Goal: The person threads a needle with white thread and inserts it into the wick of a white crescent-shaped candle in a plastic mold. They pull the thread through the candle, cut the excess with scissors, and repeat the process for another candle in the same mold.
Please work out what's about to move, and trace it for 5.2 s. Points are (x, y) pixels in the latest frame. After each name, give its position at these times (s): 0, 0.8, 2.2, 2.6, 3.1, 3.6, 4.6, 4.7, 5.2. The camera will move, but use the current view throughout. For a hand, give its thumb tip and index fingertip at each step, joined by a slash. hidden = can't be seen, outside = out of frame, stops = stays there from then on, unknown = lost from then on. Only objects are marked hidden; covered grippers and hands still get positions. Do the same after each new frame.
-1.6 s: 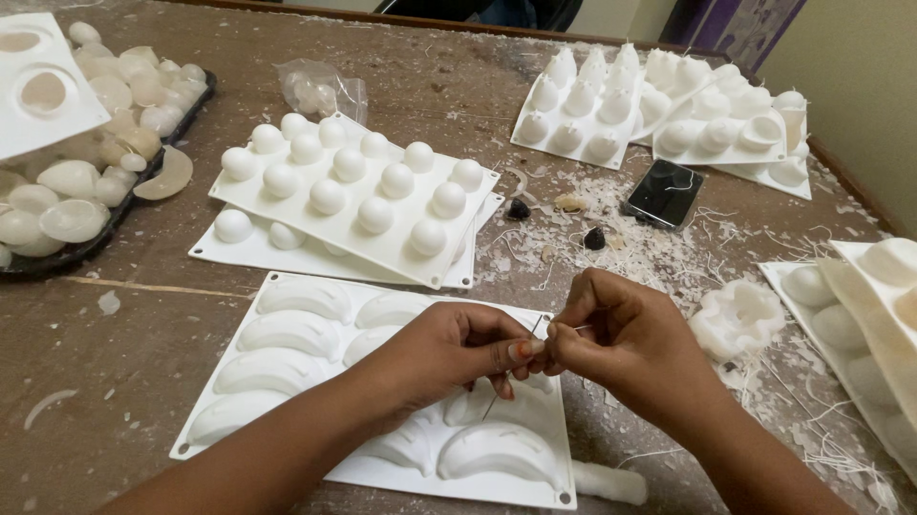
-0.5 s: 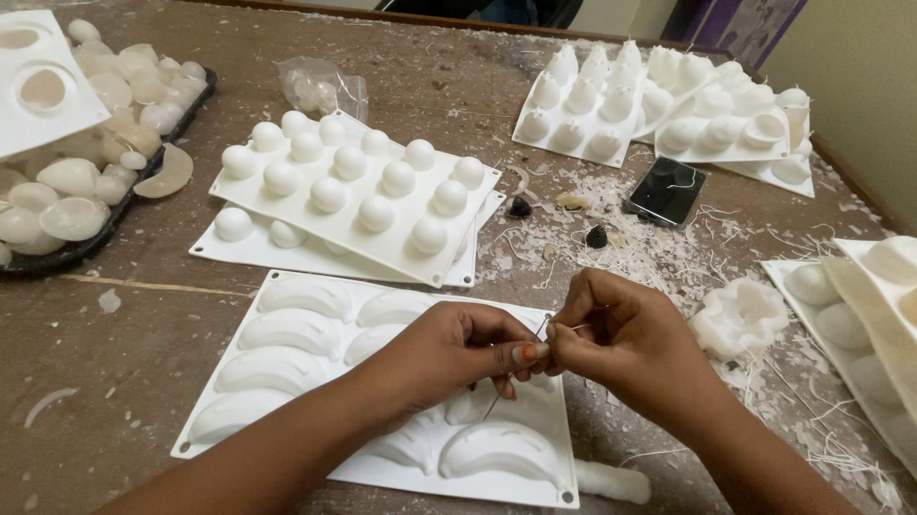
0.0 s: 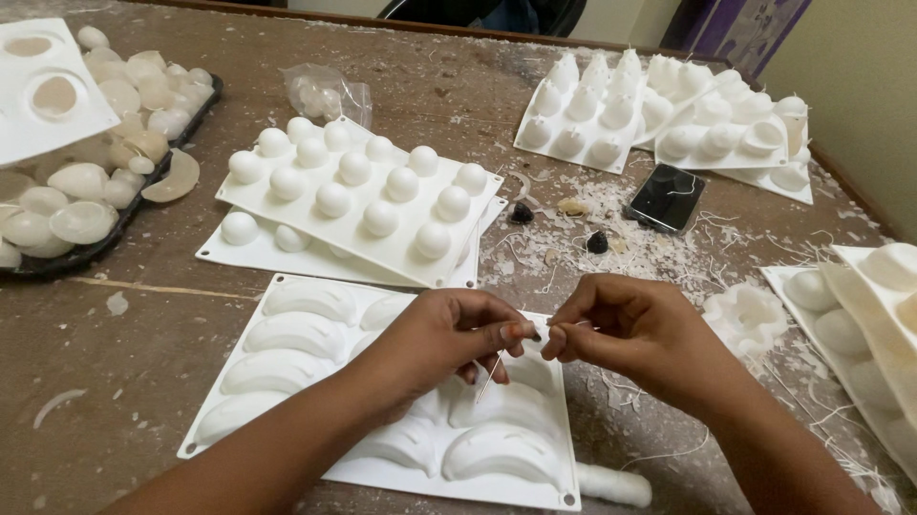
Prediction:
long metal needle: (494, 366) (523, 358) (502, 379) (491, 374) (506, 376) (508, 364) (519, 359) stops
white thread: (556, 333) (555, 347) (568, 351) (569, 344) (566, 335) (559, 343) stops
left hand: (519, 329)/(523, 335) (544, 363)/(534, 369) (525, 383)/(537, 299) (511, 369)/(524, 325) (525, 339)/(527, 332) (525, 325)/(535, 358) (534, 336)/(531, 354) stops
right hand: (567, 334)/(564, 334) (562, 362)/(562, 361) (577, 364)/(571, 360) (572, 358)/(573, 354) (565, 348)/(571, 343) (563, 355)/(564, 350) (554, 352)/(557, 354) stops

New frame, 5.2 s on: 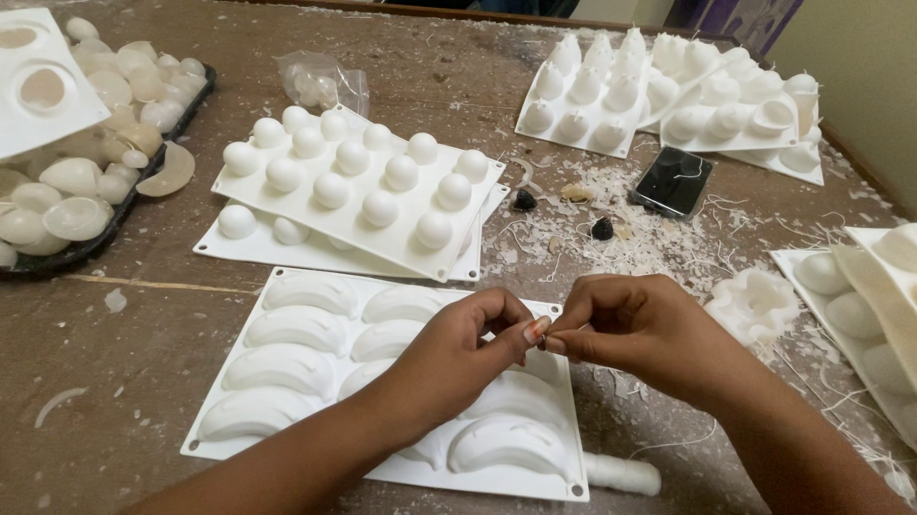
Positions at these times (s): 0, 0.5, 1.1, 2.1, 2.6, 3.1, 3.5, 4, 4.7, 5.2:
long metal needle: (524, 355) (519, 349) (502, 367) (532, 363) (534, 362) (532, 365) (533, 365) (520, 365) (514, 381) (519, 445)
white thread: (559, 335) (550, 332) (560, 314) (567, 318) (573, 316) (569, 316) (571, 315) (576, 312) (561, 338) (577, 398)
left hand: (540, 332)/(531, 345) (536, 333)/(528, 341) (528, 330)/(536, 323) (540, 341)/(493, 344) (542, 342)/(493, 344) (539, 342)/(492, 347) (538, 337)/(495, 343) (531, 326)/(537, 325) (536, 351)/(545, 348) (552, 418)/(548, 418)
right hand: (560, 345)/(564, 349) (560, 343)/(550, 338) (573, 328)/(571, 323) (565, 326)/(581, 327) (562, 325)/(578, 328) (562, 323)/(572, 324) (567, 322)/(562, 320) (573, 323)/(564, 316) (563, 353)/(558, 344) (596, 413)/(582, 398)

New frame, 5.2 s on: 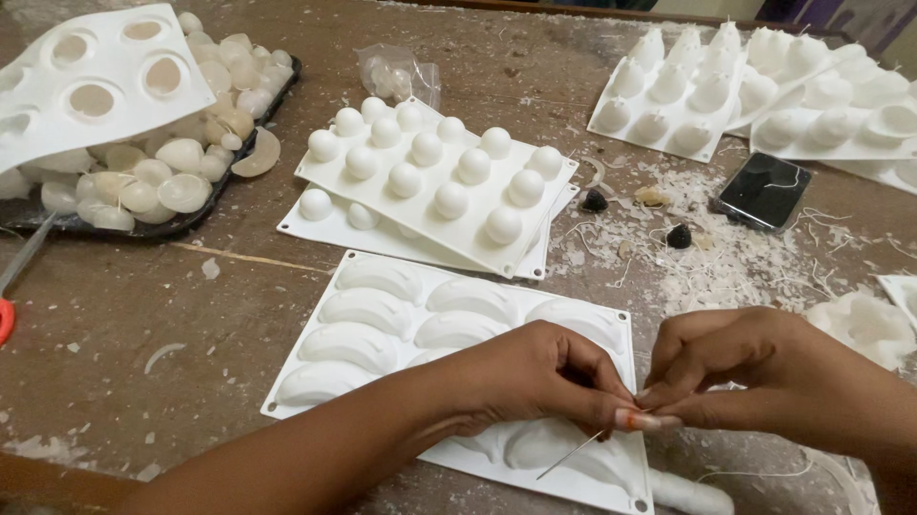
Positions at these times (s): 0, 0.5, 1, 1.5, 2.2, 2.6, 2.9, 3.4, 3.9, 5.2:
long metal needle: (585, 442) (576, 423) (572, 396) (581, 397) (567, 391) (582, 380) (578, 371) (601, 364) stops
white thread: (648, 402) (656, 387) (646, 370) (650, 361) (649, 361) (632, 366) (653, 341) (653, 326) stops
left hand: (623, 419)/(617, 419) (627, 416)/(611, 406) (621, 395)/(596, 386) (616, 395)/(623, 380) (617, 390)/(608, 383) (617, 386)/(597, 374) (608, 366)/(619, 352) (599, 342)/(575, 339) (610, 345)/(578, 349) (609, 348)/(577, 348)
right hand: (669, 420)/(654, 403) (653, 403)/(655, 395) (646, 393)/(653, 378) (643, 380)/(640, 371) (642, 379)/(639, 370) (642, 381)/(630, 363) (648, 357)/(652, 350) (648, 337)/(656, 334) (646, 338)/(660, 337) (641, 341)/(649, 332)

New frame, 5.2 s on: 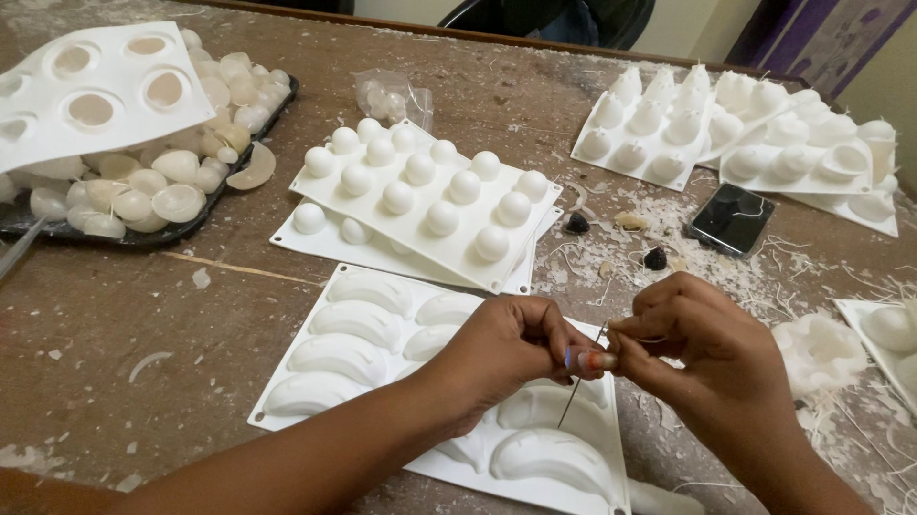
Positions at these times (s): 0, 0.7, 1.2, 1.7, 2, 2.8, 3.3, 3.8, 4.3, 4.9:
long metal needle: (582, 376) (568, 372) (555, 364) (568, 348) (566, 346) (564, 343) (564, 331) (571, 338) stops
white thread: (625, 336) (609, 331) (611, 328) (605, 334) (601, 332) (607, 326) (599, 323) (602, 326) (596, 330) (610, 334)
left hand: (587, 355)/(557, 356) (580, 340)/(586, 331) (585, 325)/(592, 337) (587, 324)/(587, 343) (580, 325)/(585, 344) (587, 328)/(580, 336) (575, 300)/(582, 339) (583, 313)/(585, 350) (583, 319)/(580, 345) (587, 328)/(579, 336)
right hand: (616, 349)/(624, 341) (628, 340)/(621, 332) (620, 340)/(608, 332) (611, 345)/(604, 341) (609, 343)/(600, 344) (610, 339)/(607, 342) (615, 337)/(609, 335) (607, 339)/(607, 328) (600, 343)/(604, 334) (603, 341)/(609, 345)

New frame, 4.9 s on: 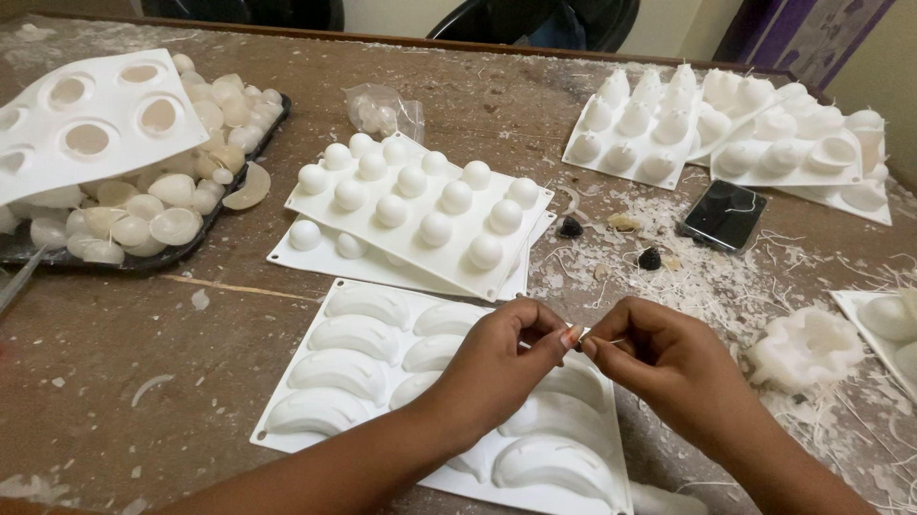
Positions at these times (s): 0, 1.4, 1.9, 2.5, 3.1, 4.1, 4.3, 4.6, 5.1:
long metal needle: (559, 351) (569, 371) (570, 372) (570, 371) (566, 370) stops
white thread: (599, 342) (611, 336) (612, 338) (607, 339) (596, 325) (591, 352) stops
left hand: (573, 338)/(567, 346) (572, 348)/(541, 359) (565, 354)/(540, 363) (569, 358)/(542, 368) (568, 354)/(536, 365) (551, 377)/(554, 384) (551, 374)/(555, 378) (551, 373)/(552, 377) (546, 376)/(546, 384)
right hand: (592, 349)/(599, 353) (608, 341)/(614, 343) (604, 342)/(612, 345) (602, 344)/(606, 345) (606, 341)/(597, 318) (605, 330)/(592, 338) (606, 331)/(592, 338) (605, 341)/(592, 345) (592, 346)/(582, 357)

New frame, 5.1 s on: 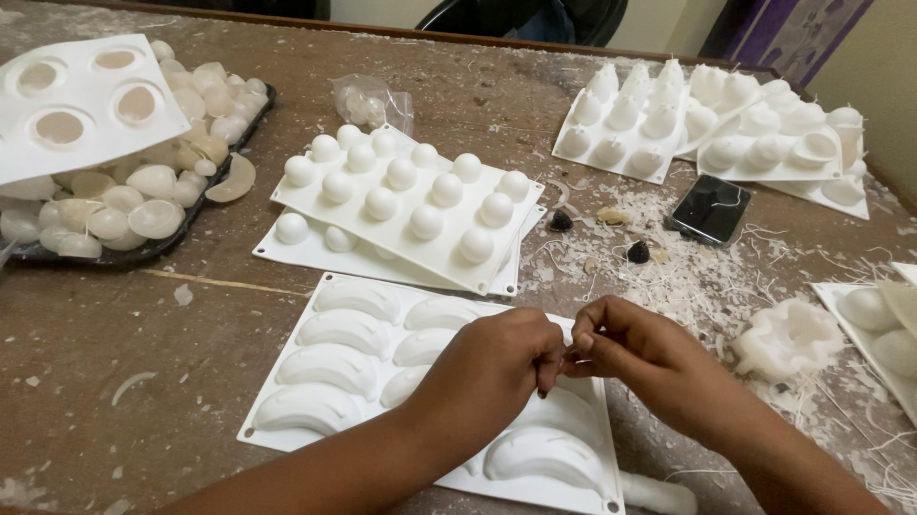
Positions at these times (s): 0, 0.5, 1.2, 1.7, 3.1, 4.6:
long metal needle: (563, 356) (567, 352) (558, 338) (563, 336) (557, 335) (586, 336)
white thread: (577, 346) (600, 335) (641, 343) (620, 369) (639, 375) (661, 410)
left hand: (540, 369)/(541, 377) (542, 363)/(538, 370) (533, 345)/(531, 351) (531, 346)/(532, 351) (534, 341)/(532, 346) (537, 388)/(530, 358)
right hand: (585, 338)/(575, 350) (613, 306)/(605, 326) (696, 346)/(697, 353) (613, 320)/(601, 309) (662, 377)/(652, 347) (616, 324)/(613, 308)

